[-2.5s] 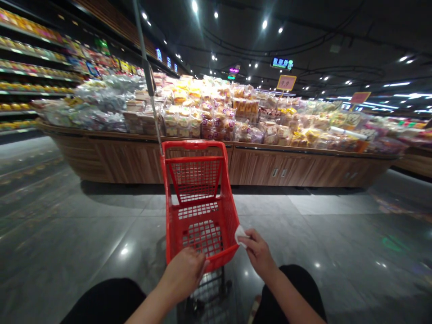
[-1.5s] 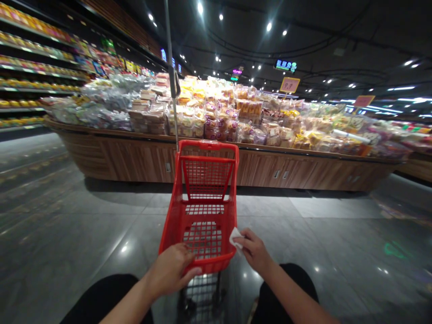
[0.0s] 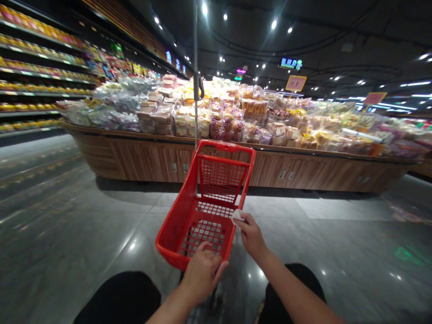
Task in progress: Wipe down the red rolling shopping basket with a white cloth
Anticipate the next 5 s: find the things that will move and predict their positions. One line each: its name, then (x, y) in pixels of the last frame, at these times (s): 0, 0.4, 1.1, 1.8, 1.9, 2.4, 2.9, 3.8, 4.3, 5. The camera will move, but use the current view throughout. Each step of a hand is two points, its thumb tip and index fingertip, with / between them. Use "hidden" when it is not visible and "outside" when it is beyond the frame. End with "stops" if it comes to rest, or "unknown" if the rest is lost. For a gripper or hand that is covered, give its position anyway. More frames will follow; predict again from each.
white cloth: (236, 216) (239, 219) (229, 232) (236, 211) (228, 223) (230, 220) (230, 217) (241, 200) (247, 199) (240, 207)
left hand: (225, 261)/(220, 270) (222, 262)/(215, 273) (215, 263)/(209, 273) (204, 264)/(201, 273) (203, 265)/(199, 274) (202, 262)/(195, 272) (211, 236)/(206, 241) unknown
right hand: (242, 228)/(230, 220) (243, 234)/(231, 225) (234, 241)/(222, 233) (236, 225)/(227, 216) (232, 231)/(221, 222) (235, 228)/(223, 220) (232, 229)/(222, 218) (243, 211)/(233, 205) (246, 209)/(237, 200) (244, 217)/(233, 207)

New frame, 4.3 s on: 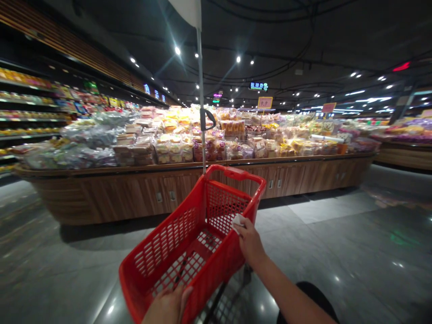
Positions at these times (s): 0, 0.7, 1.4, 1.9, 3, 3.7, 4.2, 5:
red shopping basket cart: (194, 245) (194, 249) (192, 248) (190, 249) (188, 252) (186, 255) (182, 257) (183, 252)
white cloth: (238, 221) (233, 232) (231, 227) (242, 216) (241, 226) (242, 227) (262, 214) (271, 204)
left hand: (187, 286)/(187, 298) (185, 290)/(183, 308) (209, 251)/(210, 260) (203, 258)/(204, 265) (194, 266)/(195, 270) (191, 268)/(191, 273) (184, 272)/(185, 275) (229, 235)/(226, 244)
right hand: (239, 233)/(229, 225) (238, 242)/(226, 234) (237, 236)/(225, 228) (246, 228)/(235, 221) (247, 234)/(234, 227) (244, 239)/(232, 229) (266, 221)/(256, 213) (273, 214)/(263, 206)

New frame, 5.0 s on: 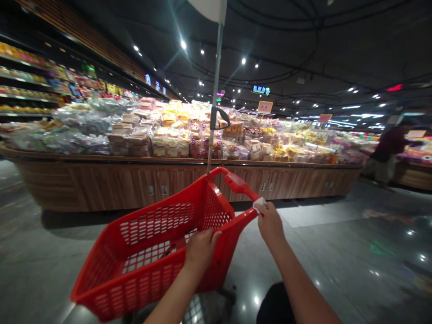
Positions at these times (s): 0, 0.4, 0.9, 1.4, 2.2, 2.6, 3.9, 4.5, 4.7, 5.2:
red shopping basket cart: (170, 245) (168, 245) (166, 244) (166, 243) (168, 244) (168, 244) (174, 239) (173, 238) (172, 237) (177, 239)
white cloth: (259, 204) (256, 207) (258, 206) (255, 208) (244, 200) (242, 202) (239, 238) (256, 227) (247, 236) (253, 234)
left hand: (217, 231)/(213, 240) (214, 234)/(209, 241) (210, 236)/(206, 240) (206, 239)/(202, 242) (199, 242)/(194, 250) (199, 242)/(194, 250) (228, 232)/(228, 231) (226, 235)/(226, 233) (223, 237)/(224, 236) (216, 242)/(218, 240)
right hand: (260, 215)/(252, 206) (256, 218)/(248, 210) (263, 217)/(252, 209) (261, 217)/(249, 212) (252, 206)/(244, 211) (251, 209)/(245, 217) (243, 248)/(238, 234) (256, 242)/(252, 226) (251, 251)/(244, 234) (255, 243)/(250, 227)

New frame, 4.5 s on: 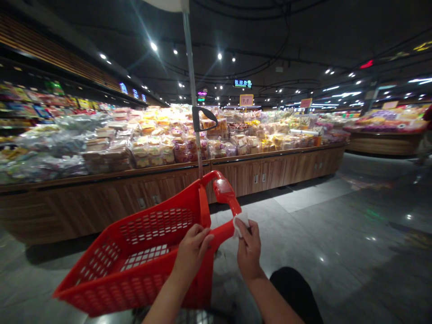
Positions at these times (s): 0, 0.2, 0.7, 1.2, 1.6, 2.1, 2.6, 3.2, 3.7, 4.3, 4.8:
red shopping basket cart: (155, 250) (154, 249) (160, 251) (163, 247) (164, 248) (165, 248) (165, 250) (161, 251) stops
white cloth: (240, 222) (232, 233) (238, 230) (235, 228) (231, 235) (231, 224) (230, 222) (225, 213) (225, 213) (214, 221) (214, 223)
left hand: (212, 236)/(213, 234) (209, 239)/(211, 237) (202, 245)/(205, 242) (191, 254)/(197, 249) (184, 259)/(191, 251) (179, 262)/(188, 252) (179, 263)/(187, 254) (196, 273)/(196, 246) (224, 259)/(220, 245) stops
right hand: (243, 237)/(235, 223) (238, 247)/(228, 232) (241, 238)/(233, 224) (238, 237)/(229, 224) (238, 243)/(225, 231) (242, 232)/(227, 221) (233, 232)/(226, 227) (237, 224)/(219, 220) (237, 218)/(222, 219) (212, 222)/(217, 224) (211, 223)/(219, 222)

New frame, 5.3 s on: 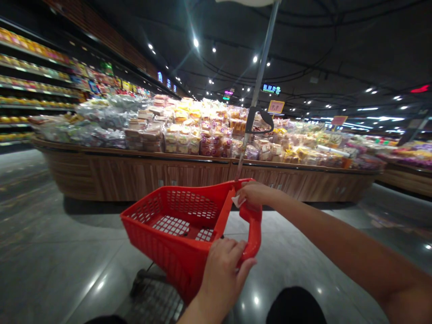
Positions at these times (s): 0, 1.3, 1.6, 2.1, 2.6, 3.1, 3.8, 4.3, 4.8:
red shopping basket cart: (192, 232) (194, 232) (195, 232) (199, 233) (206, 231) (207, 227) stops
white cloth: (238, 200) (253, 211) (254, 223) (257, 232) (244, 241) (260, 215) (240, 245) (247, 247) (251, 259)
left hand: (255, 261)/(249, 247) (248, 264)/(243, 250) (246, 264)/(242, 248) (232, 270)/(232, 254) (226, 271)/(222, 243) (225, 256)/(224, 240) (224, 251)/(222, 238) (222, 250)/(222, 236) (220, 250)/(220, 237)
right hand: (246, 199)/(241, 205) (265, 214)/(249, 214) (265, 229)/(250, 223) (262, 241)/(256, 228) (248, 256)/(241, 241) (262, 230)/(254, 217) (248, 258)/(240, 244) (251, 261)/(243, 246) (253, 255)/(249, 238)

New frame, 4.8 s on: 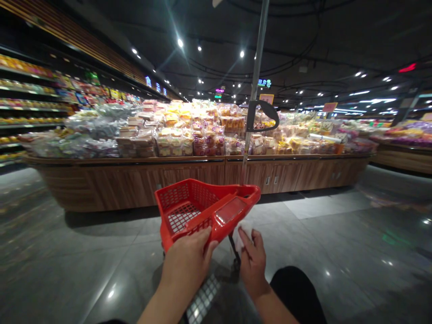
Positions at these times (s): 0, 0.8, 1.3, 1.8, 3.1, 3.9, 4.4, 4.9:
red shopping basket cart: (200, 221) (201, 219) (198, 220) (196, 222) (192, 223) stops
white cloth: (242, 247) (246, 217) (240, 200) (222, 203) (238, 208) (253, 202) (257, 213) (257, 207)
left hand: (211, 241)/(212, 230) (208, 241)/(208, 230) (212, 248)/(202, 231) (212, 242)/(204, 233) (196, 244)/(188, 231) (193, 243)/(186, 231) stops
right hand: (245, 243)/(239, 227) (248, 228)/(244, 211) (247, 205)/(232, 204) (226, 201)/(219, 209) (245, 213)/(244, 223) (258, 215)/(245, 206) (254, 228)/(250, 208) (261, 219)/(249, 207)

